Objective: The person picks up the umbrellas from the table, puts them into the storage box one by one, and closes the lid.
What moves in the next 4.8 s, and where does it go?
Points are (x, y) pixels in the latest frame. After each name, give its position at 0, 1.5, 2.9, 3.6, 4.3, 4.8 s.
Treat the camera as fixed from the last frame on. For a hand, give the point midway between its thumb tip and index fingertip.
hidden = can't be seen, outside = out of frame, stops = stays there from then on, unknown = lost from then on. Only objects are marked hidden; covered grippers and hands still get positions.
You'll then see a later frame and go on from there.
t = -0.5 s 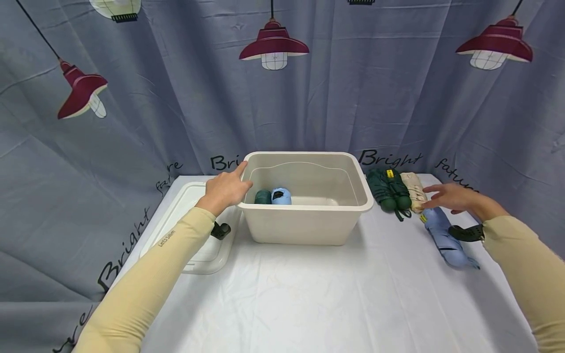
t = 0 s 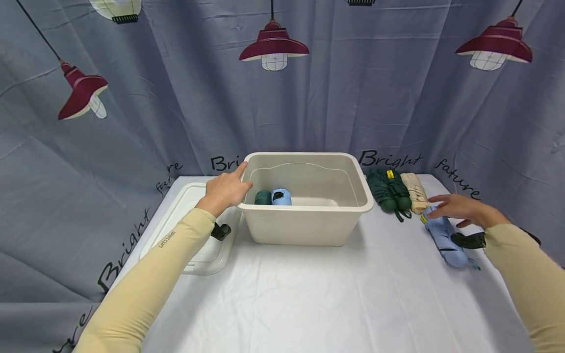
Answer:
light blue folded umbrella with yellow tag: (445, 237) (445, 235) (408, 202) (393, 185) (363, 172) (343, 170)
right hand: (437, 208) (441, 214) (406, 180) (390, 162) (362, 149) (342, 149)

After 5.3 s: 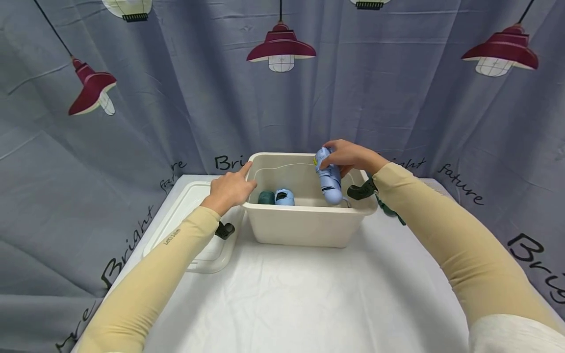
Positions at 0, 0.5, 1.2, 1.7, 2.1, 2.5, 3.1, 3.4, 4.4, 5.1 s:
light blue folded umbrella with yellow tag: (328, 176) (318, 187) (309, 197) (306, 200) stops
right hand: (328, 157) (314, 171) (308, 194) (306, 198) (305, 200) (308, 196) (306, 197) (305, 196) (311, 187) (339, 165)

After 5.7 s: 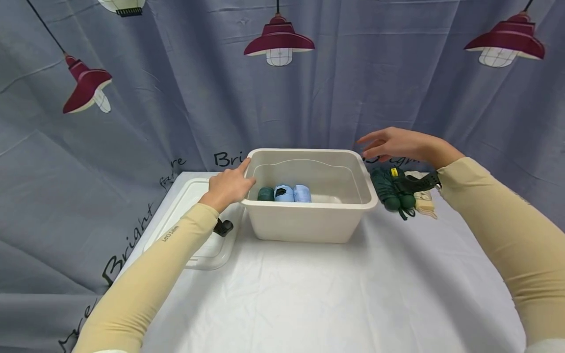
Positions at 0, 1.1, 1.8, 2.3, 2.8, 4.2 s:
right hand: (366, 150) (411, 167) (408, 180) (404, 182) (401, 182) (416, 180)

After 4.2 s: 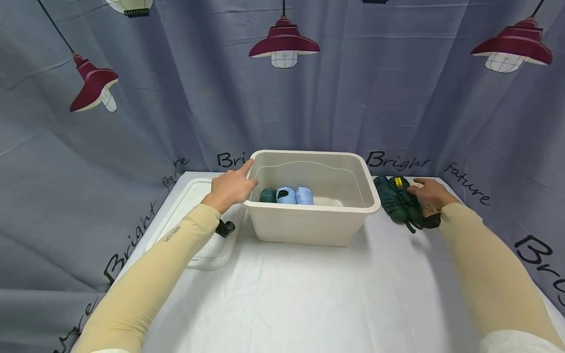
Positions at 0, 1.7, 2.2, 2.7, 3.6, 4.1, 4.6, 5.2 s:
beige folded umbrella: (427, 198) hidden (428, 198) (429, 199) (424, 186) (419, 174) (409, 168) (390, 165)

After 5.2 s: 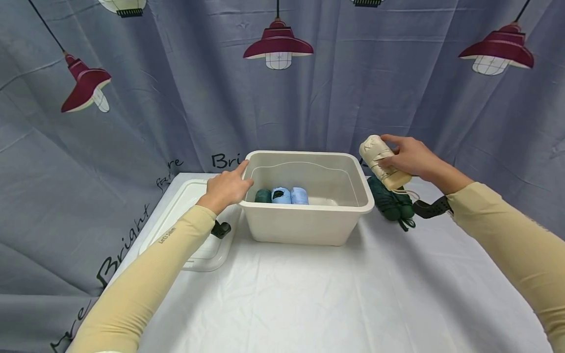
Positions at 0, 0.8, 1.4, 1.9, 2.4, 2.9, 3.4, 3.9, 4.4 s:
beige folded umbrella: (384, 163) (354, 170) (339, 177) (330, 183) (322, 191) (320, 196) (318, 197) stops
right hand: (386, 149) (352, 159) (335, 170) (329, 184) (325, 190) (325, 196) (322, 203) (317, 198) (320, 192)

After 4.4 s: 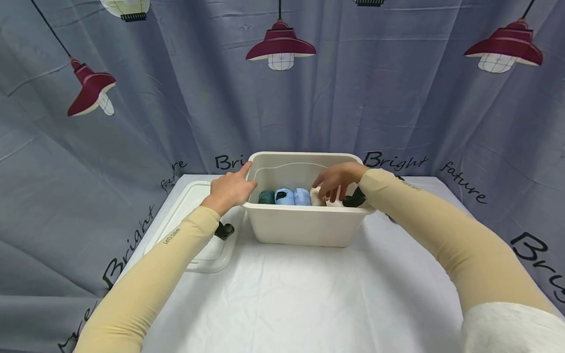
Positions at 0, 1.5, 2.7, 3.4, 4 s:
right hand: (323, 193) (365, 154) (394, 166) (404, 176) (407, 182)

